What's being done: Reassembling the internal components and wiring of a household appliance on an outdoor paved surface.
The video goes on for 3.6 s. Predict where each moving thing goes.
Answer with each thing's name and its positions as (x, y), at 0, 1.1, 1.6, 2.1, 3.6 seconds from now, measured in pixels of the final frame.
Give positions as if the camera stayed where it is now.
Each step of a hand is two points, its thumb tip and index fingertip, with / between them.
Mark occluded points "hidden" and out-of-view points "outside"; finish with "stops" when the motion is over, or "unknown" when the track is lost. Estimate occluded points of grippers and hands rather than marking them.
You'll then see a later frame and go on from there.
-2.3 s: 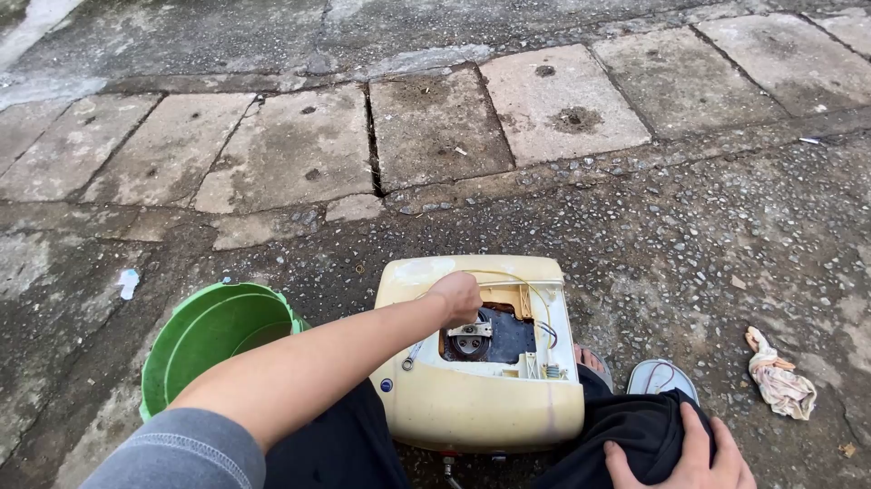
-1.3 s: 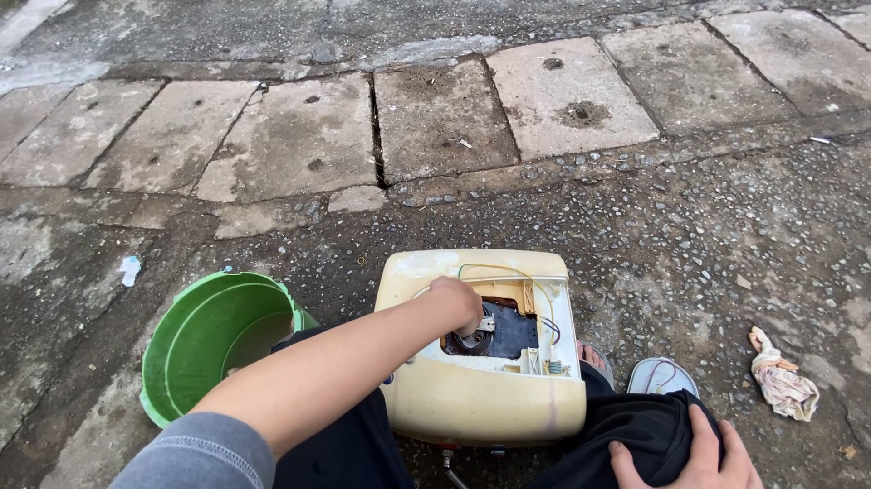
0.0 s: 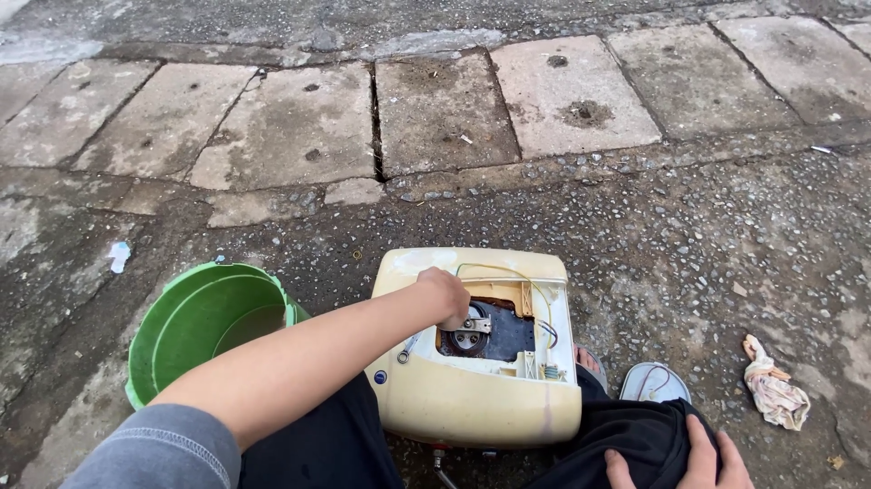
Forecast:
left hand: (446, 314)/(443, 316) (463, 323)/(460, 325) (464, 312)/(451, 307) (457, 313)/(446, 301) (461, 325)/(464, 325)

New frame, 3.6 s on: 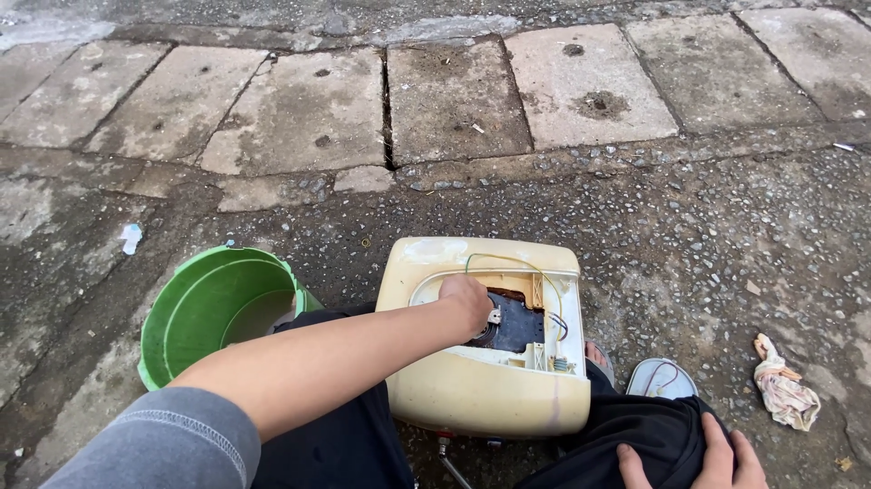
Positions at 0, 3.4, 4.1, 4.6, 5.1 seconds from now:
grey thermostat with wires and probe: hidden hidden (684, 448) (586, 299) (546, 289)
right hand: (625, 447)/(707, 413) (641, 456)/(669, 468) (677, 451)/(727, 454) (707, 363)/(753, 339) (563, 287)/(541, 263)

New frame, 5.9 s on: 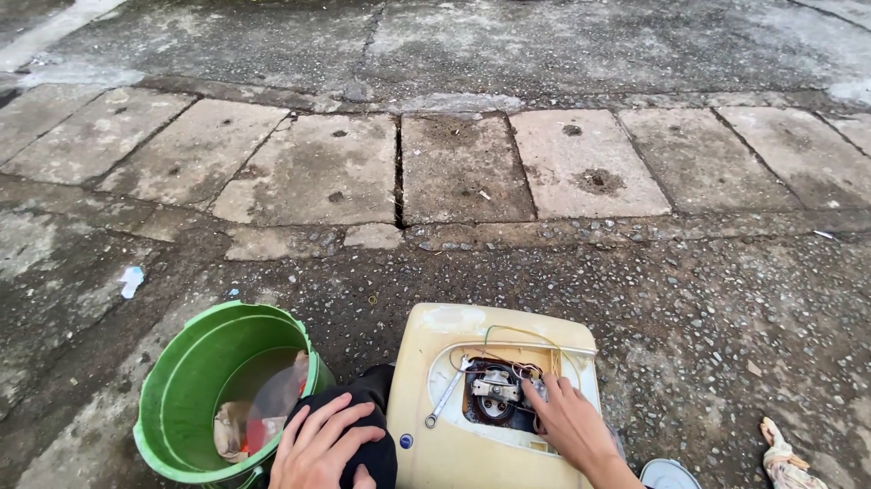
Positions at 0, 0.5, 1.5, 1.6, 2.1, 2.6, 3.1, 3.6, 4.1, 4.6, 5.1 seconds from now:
grey thermostat with wires and probe: (536, 391) (541, 399) (538, 394) (537, 395) (534, 363) (520, 362) (539, 385) (557, 411) (540, 394) (549, 398) (538, 396)
left hand: (357, 475)/(379, 441) (358, 473)/(381, 437) (368, 470)/(384, 438) (383, 462)/(397, 425) (493, 415)/(485, 393) (526, 400)/(510, 352) (542, 422)/(528, 374) (504, 401)/(554, 372) (539, 440)/(521, 377) (541, 438)/(526, 380) (500, 415)/(496, 377)
right hand: (547, 419)/(527, 379) (549, 422)/(538, 375) (555, 413)/(541, 372) (555, 411)/(541, 372) (529, 381)/(548, 361) (530, 373)/(527, 352) (541, 392)/(544, 368) (564, 435)/(546, 391) (560, 397)/(549, 356) (570, 417)/(555, 382) (561, 413)/(555, 384)

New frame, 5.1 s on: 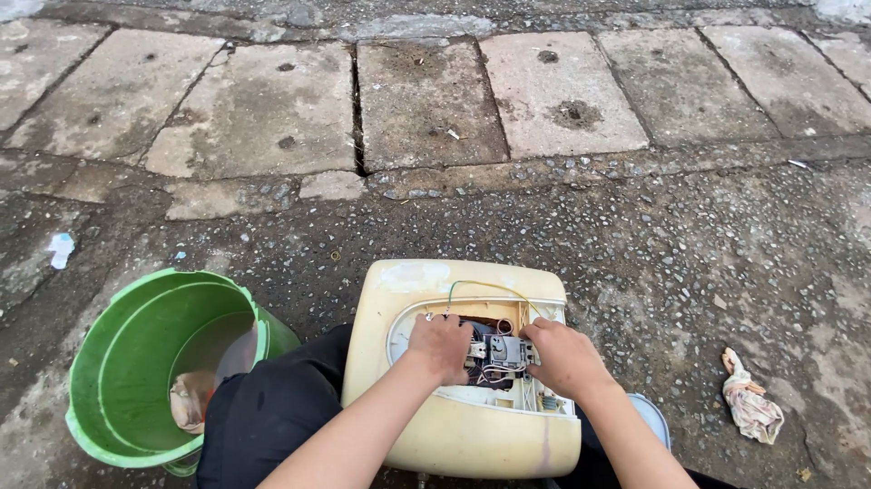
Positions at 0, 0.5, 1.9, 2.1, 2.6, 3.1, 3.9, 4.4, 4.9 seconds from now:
left hand: (467, 375)/(463, 335) (434, 359)/(440, 343) (430, 355)/(436, 350) (445, 358)/(445, 355) (443, 348)/(446, 357) (442, 350)/(446, 359) (448, 361)/(444, 351) (454, 363)/(442, 352) (450, 356)/(444, 353)
right hand: (531, 369)/(525, 339) (534, 374)/(530, 349) (474, 371)/(474, 363) (473, 371)/(471, 368) (475, 370)/(472, 371) (474, 371)/(473, 373) (475, 371)/(469, 370) (471, 372)/(472, 371) (468, 375)/(474, 375)

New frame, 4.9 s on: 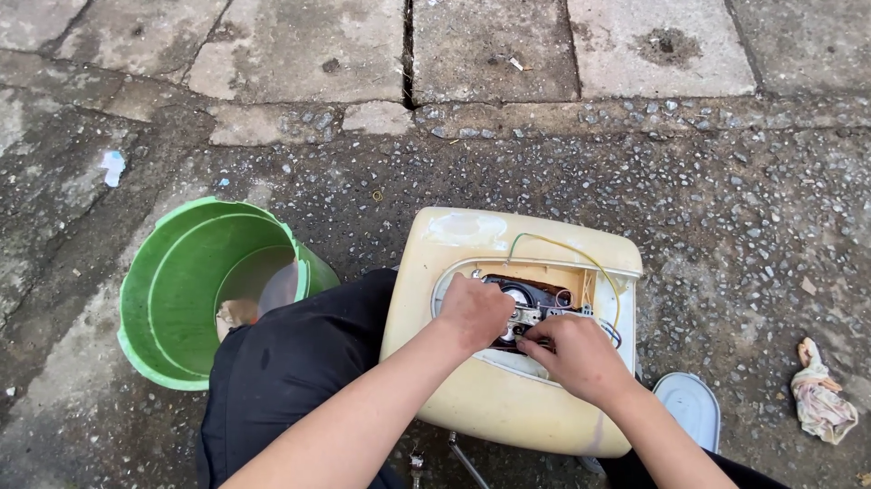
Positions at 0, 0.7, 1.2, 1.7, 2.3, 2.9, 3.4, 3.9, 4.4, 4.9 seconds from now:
grey thermostat with wires and probe: (558, 316) (559, 318) (556, 314) hidden hidden hidden (556, 330) (571, 332) (576, 331) (569, 325)
left hand: (500, 321)/(493, 317) (499, 316)/(506, 316) (497, 314)/(504, 316) (499, 309)/(499, 318) (502, 322)/(486, 304) (480, 325)/(488, 308) (490, 313)/(505, 307) (513, 337)/(522, 299) (554, 346)/(552, 303) (544, 340)/(539, 301)
right hand: (521, 346)/(527, 346) (527, 341)/(530, 348) (528, 337)/(530, 345) (531, 339)/(530, 337) (532, 339)/(535, 330) (569, 311)/(537, 305) (581, 314)/(539, 297) (868, 469)/(855, 435) outside outside

